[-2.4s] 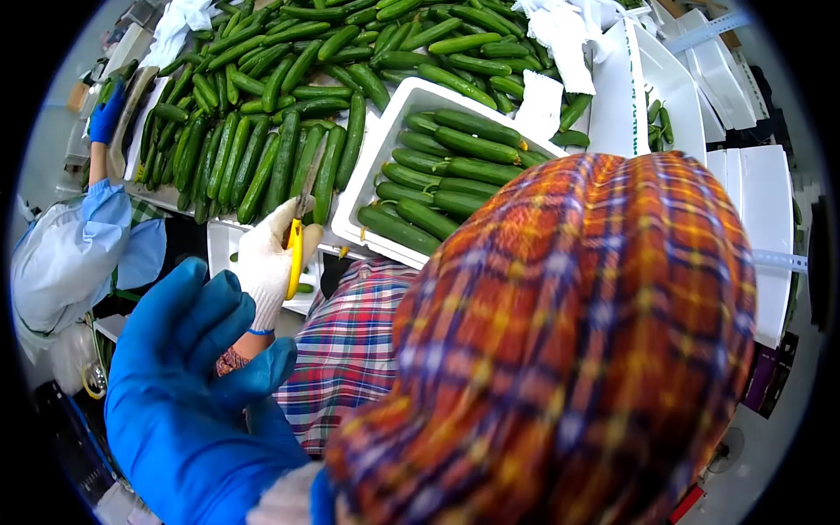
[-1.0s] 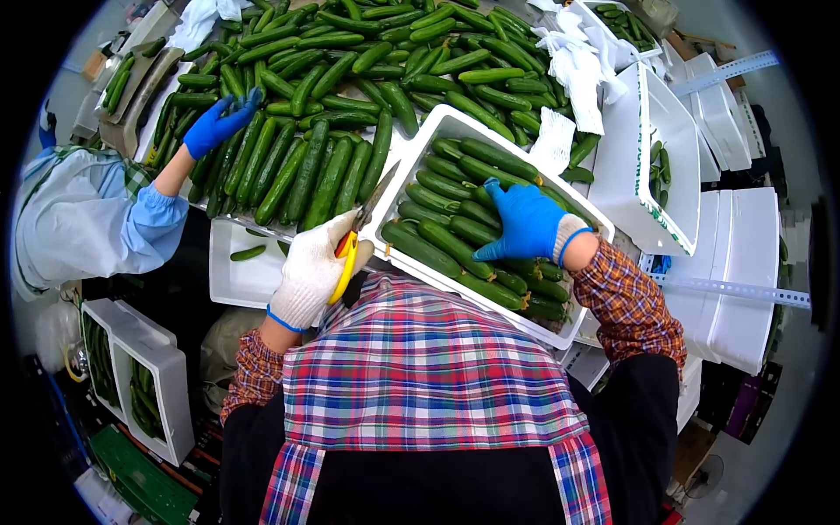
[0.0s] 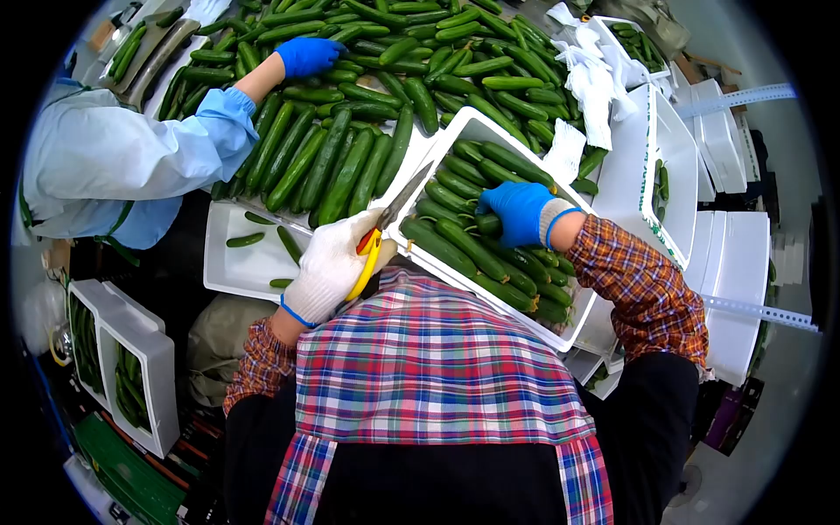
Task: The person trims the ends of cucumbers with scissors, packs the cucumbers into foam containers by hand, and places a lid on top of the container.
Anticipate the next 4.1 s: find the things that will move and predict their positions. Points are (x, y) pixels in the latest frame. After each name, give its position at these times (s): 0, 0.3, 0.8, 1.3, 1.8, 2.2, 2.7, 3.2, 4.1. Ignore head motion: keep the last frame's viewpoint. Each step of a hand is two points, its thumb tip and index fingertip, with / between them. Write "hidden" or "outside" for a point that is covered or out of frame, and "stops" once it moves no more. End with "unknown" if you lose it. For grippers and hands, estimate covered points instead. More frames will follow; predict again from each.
yellow and red handled scissors: (381, 231) (381, 235) (390, 243) (381, 248) (407, 222) (435, 199) (466, 196) (436, 209) (410, 205)
bunch of three cucumbers: (496, 220) (494, 235) (509, 238) (518, 244) (557, 199) (516, 198) (516, 202) (515, 197) (498, 194)
left hand: (388, 244)/(380, 213) (393, 250)/(382, 218) (401, 259)/(387, 231) (397, 270)/(380, 234) (422, 248)/(423, 209) (464, 230)/(454, 180) (468, 208)/(468, 173) (470, 243)/(458, 190) (447, 241)/(441, 192)
right hand: (501, 240)/(487, 213) (500, 243)/(481, 227) (521, 250)/(494, 233) (521, 269)/(508, 241) (607, 193)/(576, 154) (546, 178)/(520, 164) (565, 179)/(541, 160) (563, 176)/(533, 157) (538, 173)/(493, 158)

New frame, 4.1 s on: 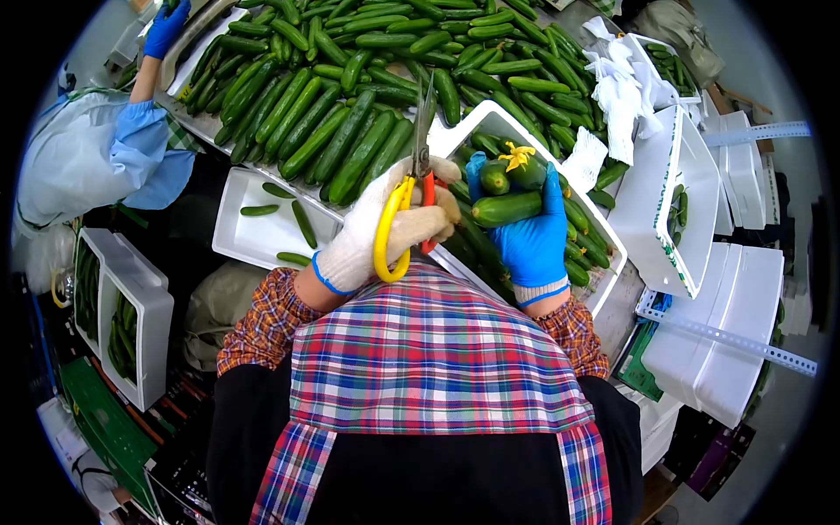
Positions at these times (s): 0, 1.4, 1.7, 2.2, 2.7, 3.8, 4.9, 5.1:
yellow and red handled scissors: (417, 181) (428, 192) (441, 199) (422, 197) (383, 180) (412, 195) (410, 211) (418, 229)
bunch of three cucumbers: (511, 188) (495, 194) (494, 197) (499, 197) (492, 206) (502, 209) (525, 197) (523, 205)
left hand: (449, 220)/(451, 173) (448, 238)/(453, 192) (446, 235)/(461, 197) (454, 236)/(454, 190) (420, 207)/(412, 159) (430, 229)/(436, 194) (418, 232)/(417, 193) (413, 241)/(428, 199)
right hand: (552, 171)/(509, 151) (537, 171)/(488, 153) (532, 175)/(490, 156) (532, 179)/(492, 161) (542, 184)/(513, 159) (547, 200)/(520, 161) (512, 225)/(516, 179) (504, 232)/(506, 192)

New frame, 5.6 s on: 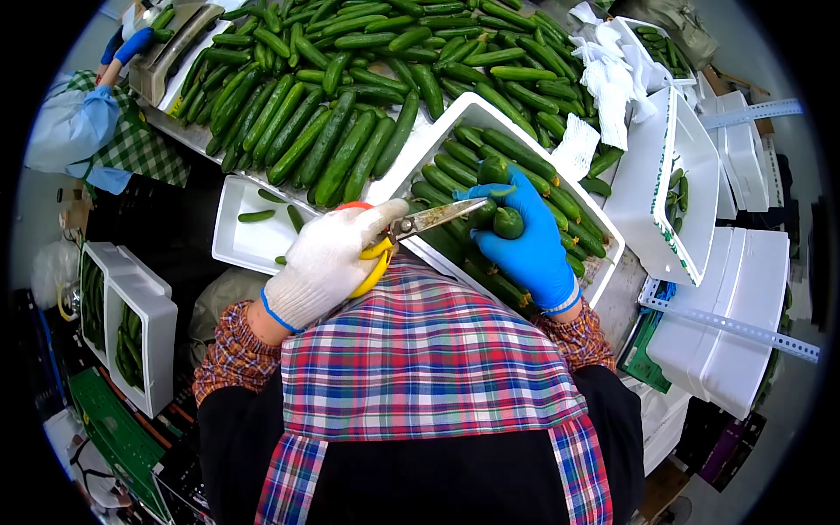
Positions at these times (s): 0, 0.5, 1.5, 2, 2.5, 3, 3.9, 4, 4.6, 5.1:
yellow and red handled scissors: (396, 231) (398, 220) (350, 214) (332, 220) (392, 221) (384, 210) (384, 190) (379, 189) (377, 198) (425, 214)
bunch of three cucumbers: (493, 202) (489, 207) (498, 144) hidden hidden hidden hidden hidden hidden hidden
bunch of two cucumbers: hidden hidden hidden (513, 160) (513, 160) (500, 165) (508, 165) (508, 165) (495, 156) (509, 197)
left hand: (387, 248)/(405, 204) (403, 246)/(408, 198) (373, 234)/(370, 206) (356, 239)/(353, 212) (408, 245)/(413, 218) (398, 236)/(404, 211) (398, 218)/(407, 196) (395, 216)/(403, 193) (392, 224)/(398, 196) (414, 228)/(431, 189)
right hand: (478, 234)/(476, 193) (474, 237)/(466, 198) (526, 119)/(494, 98) (523, 48)/(491, 45) (531, 187)/(539, 149) (512, 199)/(530, 158) (469, 210)/(484, 207) (467, 237)/(481, 230) (488, 187)/(505, 133) (491, 231)/(510, 155)

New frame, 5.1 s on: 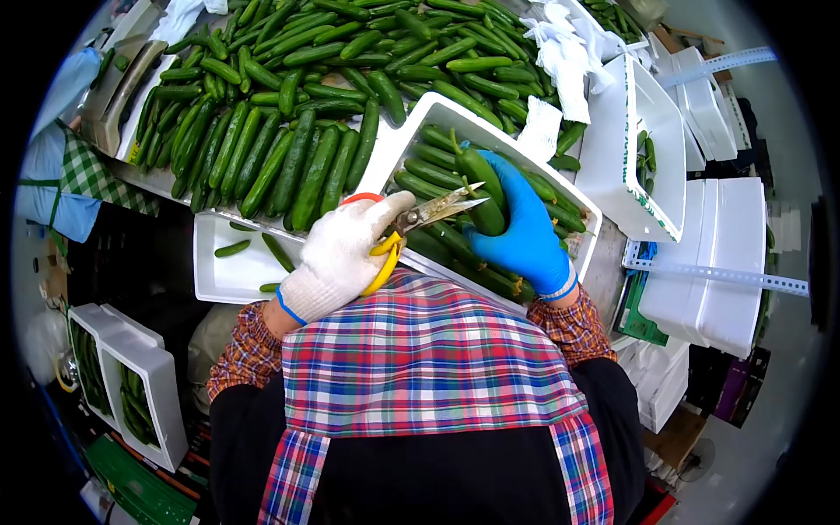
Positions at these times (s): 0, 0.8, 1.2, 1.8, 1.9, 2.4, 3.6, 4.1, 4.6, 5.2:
yellow and red handled scissors: (404, 223) (387, 224) (390, 222) (408, 201) (437, 203) (441, 208) (409, 190) (363, 205) (340, 216) (365, 203)
bunch of two cucumbers: (484, 194) (477, 215) (471, 210) (524, 192) (518, 192) (485, 208) (471, 191) (467, 149) (366, 23) hidden
left hand: (396, 239)/(406, 199) (391, 241)/(389, 195) (391, 238)/(391, 197) (437, 234)/(433, 183) (468, 237)/(452, 183) (442, 224)/(449, 191) (432, 219)/(431, 179) (387, 228)/(391, 195) (365, 237)/(365, 200) (384, 227)/(394, 200)
right hand: (472, 229)/(478, 152) (470, 252)/(460, 174) (464, 254)/(459, 175) (548, 181)/(504, 133) (537, 183)/(507, 136) (507, 193)/(486, 164) (486, 171)/(465, 153) (488, 119)/(454, 106) (451, 15)/(419, 13) (517, 201)/(526, 167)

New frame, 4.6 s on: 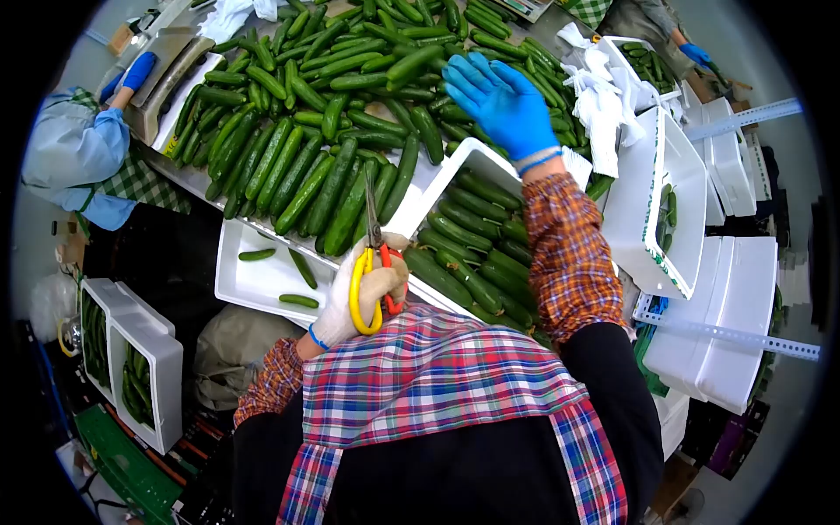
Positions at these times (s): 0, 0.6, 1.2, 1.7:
yellow and red handled scissors: (375, 252) (400, 242) (401, 243) (409, 241)
green cucumber: hidden (531, 238) (509, 231) (509, 257)
left hand: (397, 276)/(400, 240) (415, 268)/(426, 242) (417, 267)/(426, 242) (419, 270)/(433, 243)
right hand: (500, 67)/(468, 59) (540, 252)/(552, 219) (501, 245)/(523, 214) (513, 274)/(508, 225)

